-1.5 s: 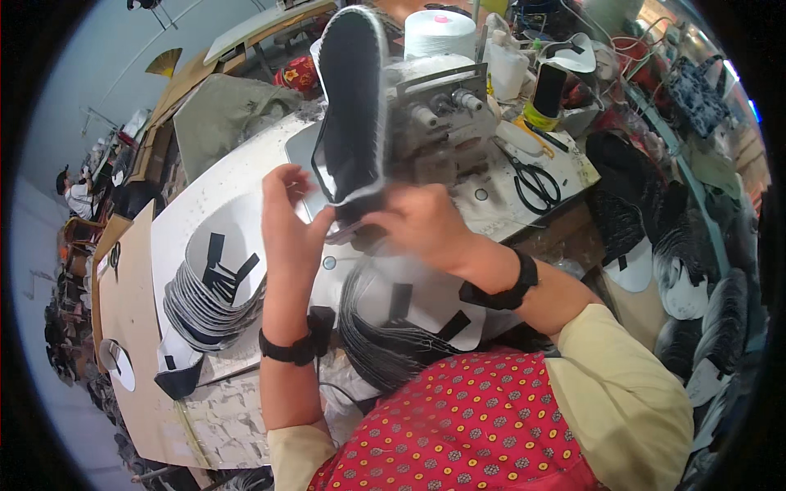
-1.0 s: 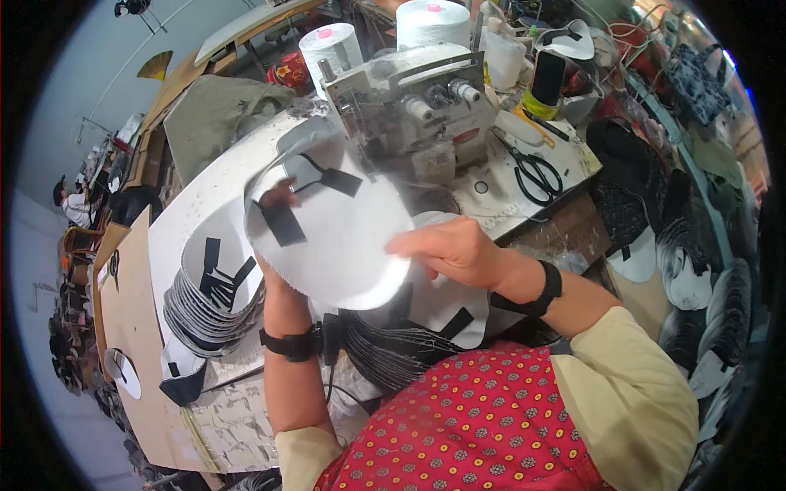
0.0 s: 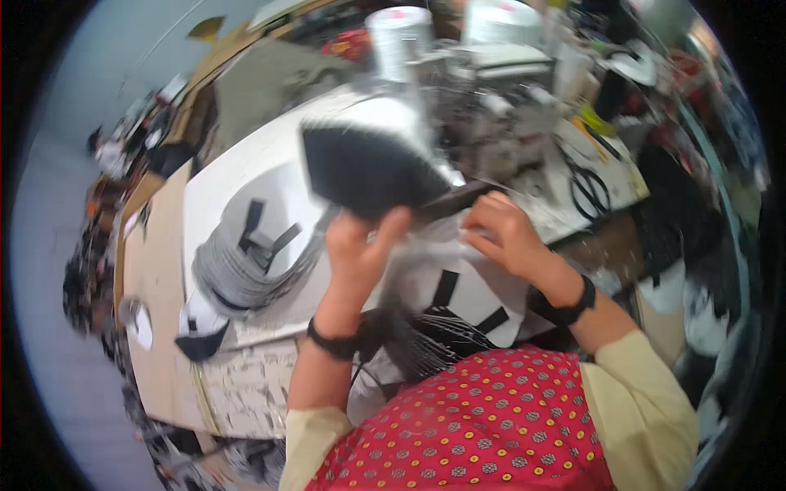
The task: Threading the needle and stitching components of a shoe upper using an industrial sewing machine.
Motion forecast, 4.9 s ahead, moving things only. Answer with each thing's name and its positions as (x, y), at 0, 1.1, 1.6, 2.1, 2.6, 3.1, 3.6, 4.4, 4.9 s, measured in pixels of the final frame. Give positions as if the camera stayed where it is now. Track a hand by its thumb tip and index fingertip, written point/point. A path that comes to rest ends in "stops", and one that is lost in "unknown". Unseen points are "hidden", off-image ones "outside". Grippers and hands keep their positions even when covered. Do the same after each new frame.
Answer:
black and white shoe upper: (366, 160) (263, 200) (263, 200) (263, 200) (263, 200) (263, 200) (263, 200) (263, 200) hidden
black and white shoe upper: (461, 285) (401, 199) (378, 161) (386, 178) (413, 123) (406, 204) (377, 156) (328, 136) (283, 194)
black and white shoe upper: hidden (461, 289) (461, 289) (461, 289) (461, 289) (461, 289) (461, 289) (461, 289) (466, 219)
left hand: (395, 211)/(389, 200) (319, 246)/(317, 221) (322, 139)/(330, 140) (396, 225)/(405, 195) (361, 194)/(348, 150) (350, 188)/(371, 200) (311, 154)/(318, 152) (380, 163)/(382, 132) (296, 241)/(292, 230)
right hand: (468, 241)/(473, 225) (460, 198)/(444, 194) (433, 219)/(433, 194) (446, 201)/(449, 185) (433, 203)/(427, 191) (471, 234)/(463, 217) (447, 195)/(446, 182) (456, 262)/(453, 235) (533, 182)/(548, 163)

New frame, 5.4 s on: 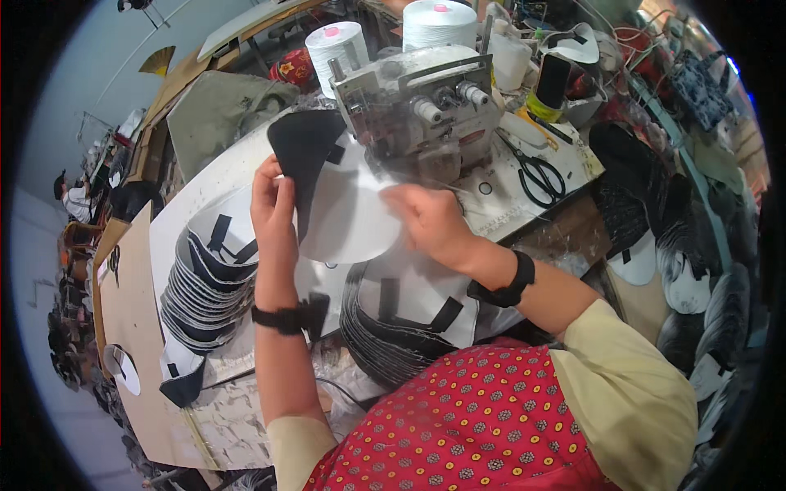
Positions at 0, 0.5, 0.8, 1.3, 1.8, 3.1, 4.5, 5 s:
black and white shoe upper: (332, 190) (339, 210) (324, 200) (344, 132) (342, 228) (299, 142) (230, 231) (230, 231)
black and white shoe upper: (411, 297) (411, 297) (411, 297) (411, 297) (411, 297) (411, 297) (388, 261) (321, 178)
left hand: (282, 178)/(288, 162) (317, 256)/(340, 271) (336, 239)/(354, 213) (321, 213)/(297, 169) (285, 208)/(304, 210) (325, 193)/(330, 158) (342, 291)/(334, 270) (270, 166)/(278, 175)
right hand: (391, 207)/(384, 195) (403, 210)/(396, 193) (397, 218)/(392, 205) (385, 210)/(381, 196) (425, 254)/(415, 246) (421, 122)/(452, 123) (424, 194)/(406, 188) (389, 222)/(381, 204)

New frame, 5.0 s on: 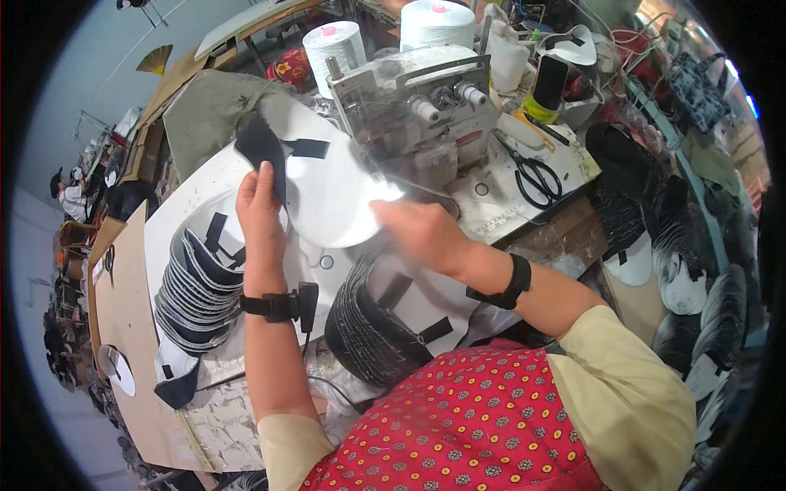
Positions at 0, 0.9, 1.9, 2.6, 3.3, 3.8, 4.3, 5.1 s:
black and white shoe upper: (317, 178) (328, 144) (321, 180) (305, 179) (242, 225) (220, 224) stops
black and white shoe upper: (411, 304) (411, 304) (411, 304) (411, 304) (441, 249) (350, 220) (312, 183) (329, 142)
left hand: (266, 165)/(273, 175) (329, 249)/(325, 224) (257, 179)/(279, 172) (332, 219)/(316, 209) (256, 266)/(257, 251) (241, 234)/(272, 216) (257, 175)/(266, 188) (304, 228)/(294, 197)
right hand: (385, 222)/(377, 204) (390, 234)/(385, 221) (398, 230)/(392, 218) (413, 252)/(419, 234) (496, 224)/(503, 201) (405, 192)/(389, 186) (387, 222)/(377, 197) (384, 222)/(380, 208)

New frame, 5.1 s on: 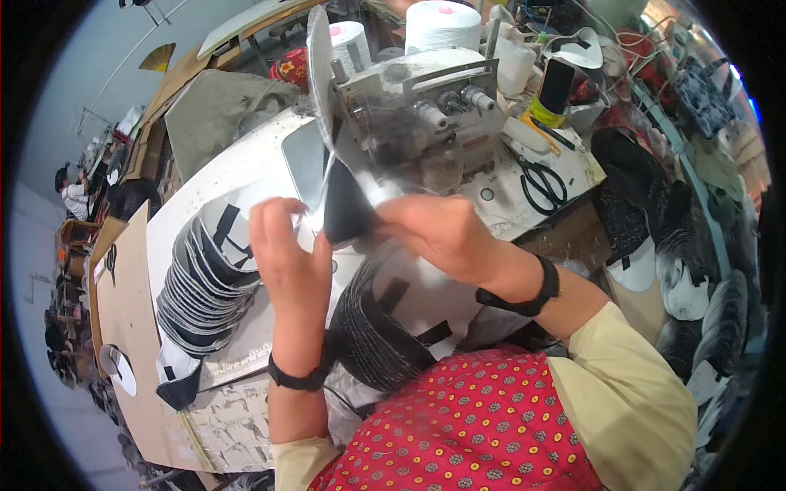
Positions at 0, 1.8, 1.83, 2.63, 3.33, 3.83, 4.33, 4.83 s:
black and white shoe upper: (334, 147) (303, 144) (298, 142) (227, 250) stops
metal sewing machine cover plate: (307, 166) (307, 166) (307, 166) (307, 166) (313, 181) (284, 182) (281, 175) (281, 175)
left hand: (308, 234)/(298, 202) (303, 183)/(301, 155) (306, 188)/(317, 157) (375, 241)/(315, 196) (330, 226)/(276, 193) (289, 251)/(270, 258) (331, 222)/(334, 221) (328, 206)/(341, 225)
right hand: (390, 229)/(386, 215) (444, 261)/(448, 257) (446, 262)/(449, 258) (450, 267)/(452, 265) (451, 240)/(455, 243) (447, 246)/(451, 246) (525, 172)/(533, 166) (528, 179)/(539, 155)

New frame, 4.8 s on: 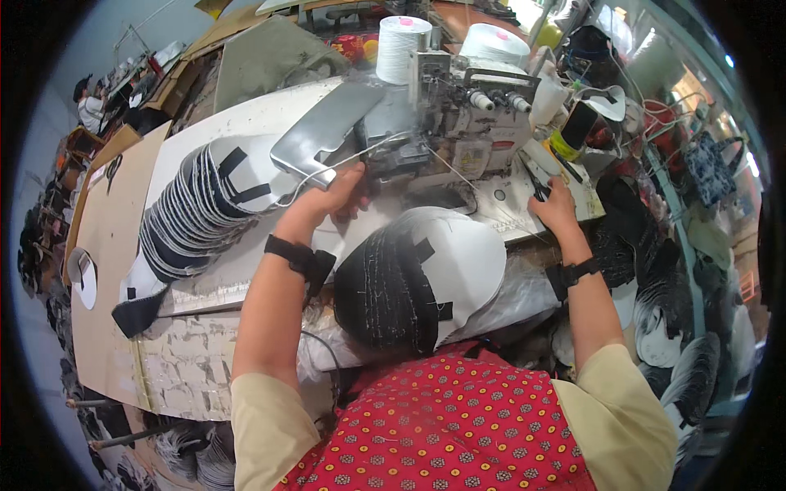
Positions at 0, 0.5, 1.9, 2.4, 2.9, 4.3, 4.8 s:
black scissors: (539, 187) (525, 208) (371, 143) (370, 141) (447, 151) (560, 198) (560, 198)
metal sewing machine cover plate: (323, 131) (323, 131) (323, 131) (323, 131) (323, 131) (317, 123) (357, 136)
left hand: (355, 166)/(360, 189) (372, 173)/(366, 171) (378, 185)/(368, 174) (377, 185)/(366, 178) (370, 187)/(363, 180) (277, 174)/(283, 143) (278, 182)/(292, 158)
right hand: (535, 198)/(550, 181) (545, 187)/(526, 176) (367, 128)/(371, 130) (363, 139)/(364, 140) (460, 125)/(443, 127) (361, 218)/(344, 194) (421, 279)/(418, 267)

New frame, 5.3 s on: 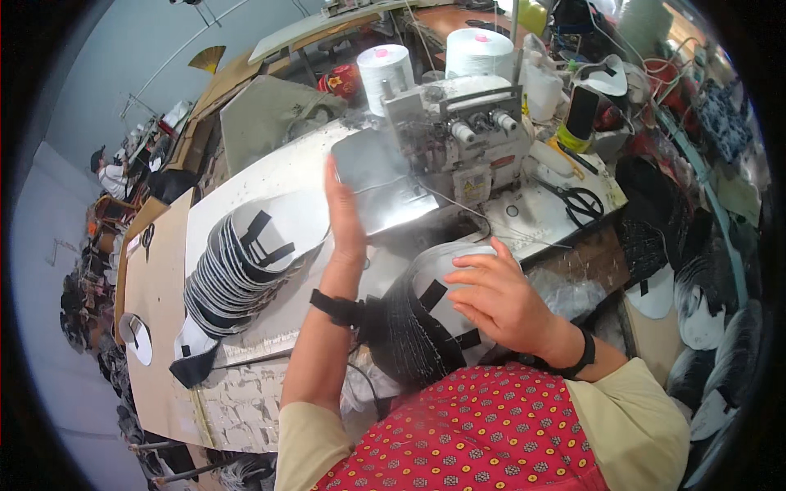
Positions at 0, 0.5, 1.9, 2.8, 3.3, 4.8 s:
black and white shoe upper: (445, 301) (445, 301) (376, 226) (366, 205) (388, 143) (365, 181)
metal sewing machine cover plate: (378, 178) (361, 143) (361, 143) (361, 143) (361, 143) hidden
left hand: (313, 178)/(310, 158) (343, 290)/(340, 281) (295, 229)/(310, 199) (386, 251)/(397, 228) (356, 215)/(336, 179) (384, 234)/(377, 223)
right hand: (461, 308)/(459, 299) (468, 282)/(463, 259) (425, 205)/(412, 203) (421, 217)/(425, 202) (414, 214)/(414, 202) (456, 236)/(461, 222)

